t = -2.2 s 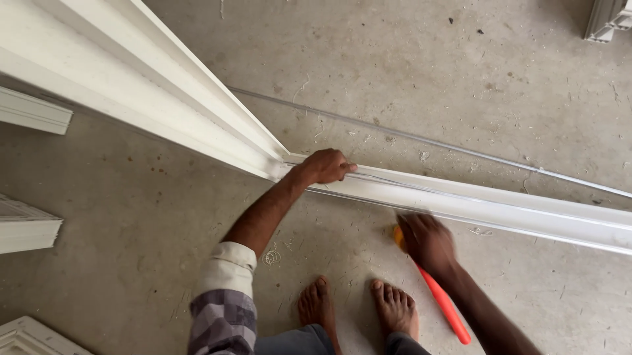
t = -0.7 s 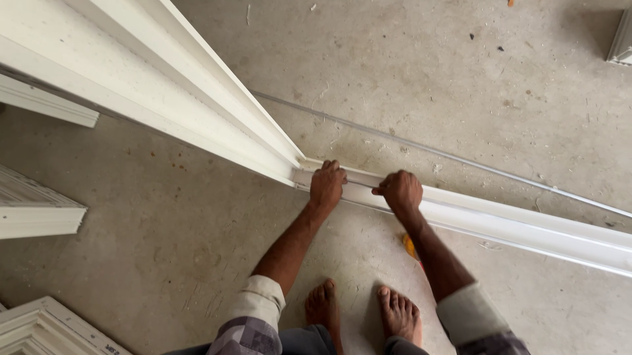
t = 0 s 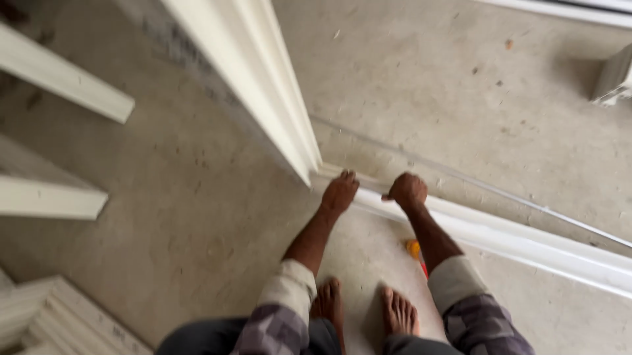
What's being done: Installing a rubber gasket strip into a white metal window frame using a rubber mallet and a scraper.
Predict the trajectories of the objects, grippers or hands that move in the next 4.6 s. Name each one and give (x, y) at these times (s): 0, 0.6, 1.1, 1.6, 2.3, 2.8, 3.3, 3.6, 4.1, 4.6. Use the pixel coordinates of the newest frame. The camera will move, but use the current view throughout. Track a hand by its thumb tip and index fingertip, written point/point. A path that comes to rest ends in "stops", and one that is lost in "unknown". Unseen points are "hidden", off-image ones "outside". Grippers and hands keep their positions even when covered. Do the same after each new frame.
rubber mallet with orange handle: (422, 264) (422, 264) (422, 264) (422, 264) (436, 276) (412, 235) (437, 300) (437, 299) (424, 326) (424, 326)
long thin silver strip: (474, 228) (460, 218) (459, 218) (481, 232) (483, 225) (475, 224) (487, 227) (477, 228) (462, 229) (469, 231)
left hand: (348, 190)/(349, 186) (349, 191)/(352, 183) (347, 189)/(349, 181) (351, 188)/(353, 183) (358, 199)/(356, 175) (356, 199)/(354, 175) (356, 172)/(359, 166) (370, 187)/(370, 182) (386, 204)/(374, 198) (389, 203)/(376, 198)
right hand: (382, 198)/(399, 190) (384, 200)/(395, 199) (382, 198)/(394, 194) (400, 203)/(405, 199) (426, 285)/(441, 274) (406, 244)/(411, 243) (430, 316)/(439, 330) (422, 305)/(436, 311) (476, 255)/(484, 247) (517, 255)/(498, 255)

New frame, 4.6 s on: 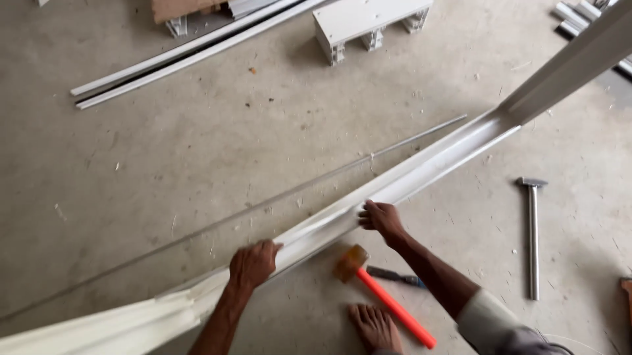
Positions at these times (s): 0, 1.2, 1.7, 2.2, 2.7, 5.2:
long thin silver strip: (341, 214) (355, 202) (368, 175) (392, 148) (389, 233) outside
left hand: (279, 248)/(268, 254) (276, 246)/(267, 246) (268, 244)/(261, 241) (305, 247)/(302, 241) outside outside
right hand: (374, 201)/(369, 211) (405, 172)/(399, 171) (442, 125)/(436, 121) (466, 54)/(449, 51) (488, 86)/(464, 89) unknown

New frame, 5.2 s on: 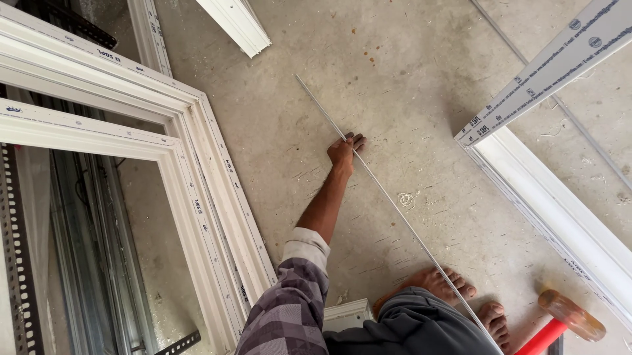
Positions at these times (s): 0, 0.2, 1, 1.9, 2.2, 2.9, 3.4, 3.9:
rubber mallet with orange handle: (549, 331) (549, 331) (549, 331) outside outside outside stops
long thin silver strip: (420, 242) (422, 242) outside outside outside outside outside outside
left hand: (350, 139)/(353, 135) (354, 137)/(358, 135) (465, 277)/(465, 260) (604, 342)/(607, 336) outside outside outside outside

